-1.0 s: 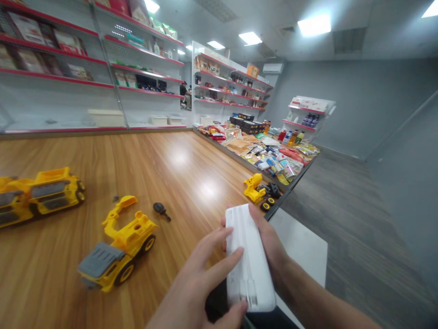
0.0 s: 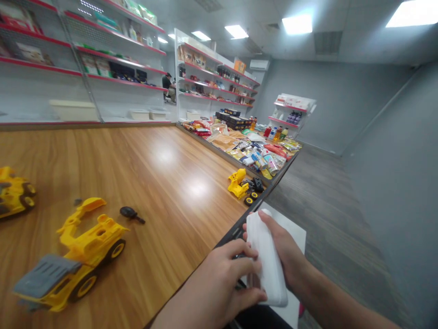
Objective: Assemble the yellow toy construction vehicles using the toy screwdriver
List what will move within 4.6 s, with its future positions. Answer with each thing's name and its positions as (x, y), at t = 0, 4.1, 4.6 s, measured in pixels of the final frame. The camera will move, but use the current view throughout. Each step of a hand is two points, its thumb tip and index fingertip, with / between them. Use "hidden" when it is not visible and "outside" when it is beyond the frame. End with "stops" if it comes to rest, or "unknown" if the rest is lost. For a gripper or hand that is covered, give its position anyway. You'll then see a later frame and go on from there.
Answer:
white power bank: (266, 259) (277, 248) (281, 251)
dark gray flat device: (264, 320) (258, 249) (259, 253)
left hand: (266, 298)/(266, 281) (253, 257)/(248, 246) (251, 274)/(252, 251)
right hand: (260, 213)/(246, 226) (265, 235)/(269, 245) (269, 237)/(257, 233)

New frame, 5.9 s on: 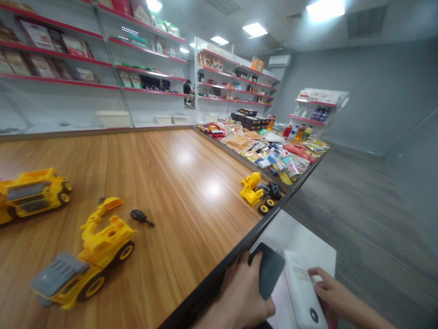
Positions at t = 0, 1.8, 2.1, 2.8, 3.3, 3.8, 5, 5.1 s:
dark gray flat device: (267, 270) (261, 261) hidden hidden hidden hidden hidden hidden
yellow toy excavator truck body: (87, 265) (87, 265) (87, 265) (83, 256) (72, 264) (70, 266) (58, 264) (58, 264)
yellow toy excavator arm with bucket: (99, 213) (99, 213) (99, 213) (99, 213) (99, 213) (99, 213) (96, 218) (96, 223)
black toy screwdriver: (141, 218) (141, 218) (141, 218) (134, 198) (119, 211) (121, 209) (124, 220) (122, 221)

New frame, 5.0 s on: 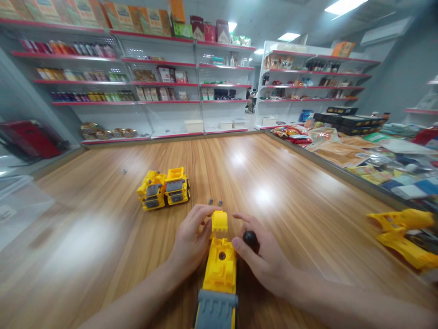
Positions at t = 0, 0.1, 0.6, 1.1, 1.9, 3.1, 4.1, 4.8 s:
yellow toy excavator truck body: (219, 285) (219, 285) (219, 285) (223, 285) (214, 293) (219, 306) (203, 272) (216, 293)
yellow toy excavator arm with bucket: (219, 224) (223, 232) (234, 234) (253, 218) (237, 250) (233, 261) (209, 224) (216, 252)
black toy screwdriver: (250, 239) (251, 241) (255, 237) (272, 211) (256, 238) (257, 250) (229, 209) (254, 248)
left hand: (214, 221)/(219, 214) (218, 229)/(226, 220) (216, 223)/(222, 217) (224, 262)/(233, 249) (231, 254)/(233, 248) (237, 284)/(243, 282) (220, 229)/(221, 227) (229, 254)/(228, 248)
right hand: (236, 240)/(234, 221) (236, 245)/(233, 219) (241, 238)/(241, 226) (264, 208)/(259, 207) (244, 244)/(239, 234) (244, 260)/(241, 260) (222, 212)/(222, 204) (237, 253)/(241, 254)

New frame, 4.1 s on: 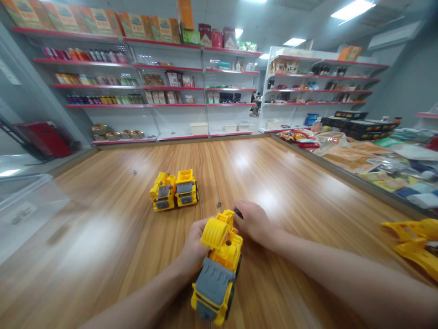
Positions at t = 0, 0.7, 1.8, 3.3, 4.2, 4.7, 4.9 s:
yellow toy excavator truck body: (218, 276) (230, 299) (233, 297) (227, 293) (234, 278) (230, 276) (230, 276)
yellow toy excavator arm with bucket: (220, 228) (229, 256) (230, 239) (219, 232) (223, 224) (223, 216) (221, 216)
black toy screwdriver: (238, 213) (267, 254) (261, 244) (261, 230) (255, 224) (251, 226) (251, 228)
small gray toy screw: hidden hidden hidden (239, 242) (235, 227) (233, 230) (233, 230)
left hand: (233, 233)/(233, 231) (242, 259)/(241, 253) (246, 253)/(249, 254) (239, 239)/(238, 240) (229, 230)/(235, 225) (231, 225)/(234, 225) (230, 225)/(234, 226)
right hand: (232, 215)/(231, 207) (249, 258)/(254, 259) (243, 256)/(251, 253) (260, 234)/(259, 224) (262, 228)/(254, 216) (260, 223)/(251, 220) (259, 225)/(250, 219)

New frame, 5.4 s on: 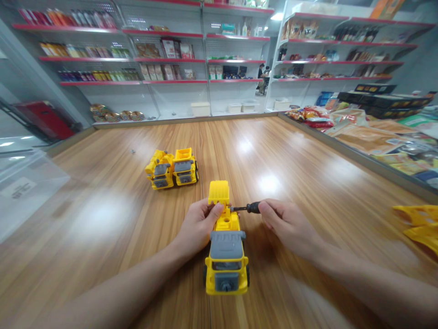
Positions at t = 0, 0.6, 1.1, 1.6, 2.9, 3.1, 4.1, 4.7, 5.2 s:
left hand: (228, 204)/(232, 207) (227, 204)/(231, 207) (226, 204)/(229, 208) (227, 206)/(230, 209) (226, 205)/(230, 209) (226, 205)/(229, 208) (225, 205)/(229, 209) (226, 207)/(231, 213) (228, 201)/(225, 196)
right hand: (260, 206)/(256, 219) (259, 208)/(252, 202) (259, 210)/(252, 200) (259, 208)/(253, 196) (260, 209)/(255, 201) (260, 211)/(254, 209) (258, 213)/(252, 209) (257, 214)/(255, 222) (256, 219)/(246, 213)

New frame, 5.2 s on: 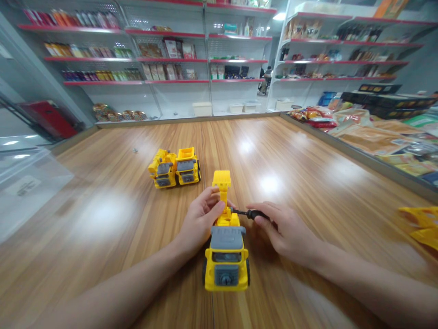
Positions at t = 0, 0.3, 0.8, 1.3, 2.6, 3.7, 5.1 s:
yellow toy excavator truck body: (227, 250) (214, 245) (198, 238) (201, 263) (239, 276) (234, 277) (232, 278)
yellow toy excavator arm with bucket: (222, 187) (211, 179) (196, 177) (223, 191) (240, 215) (238, 217) (233, 212)
black toy screwdriver: (252, 215) (257, 207) (225, 181) (262, 203) (262, 216) (258, 216) (255, 215)
small gray toy screw: (222, 183) (222, 183) hidden hidden hidden (245, 219) (239, 214)
left hand: (232, 201)/(228, 196) (221, 193)/(220, 190) (208, 187)/(214, 189) (228, 206)/(232, 198) (244, 220)/(246, 231) (238, 219)/(244, 234) (235, 212)/(243, 226)
right hand: (259, 219)/(249, 213) (265, 213)/(255, 208) (224, 181)/(222, 178) (248, 203)/(254, 206) (246, 221)/(251, 218) (243, 223)/(252, 220) (249, 218)/(243, 212)

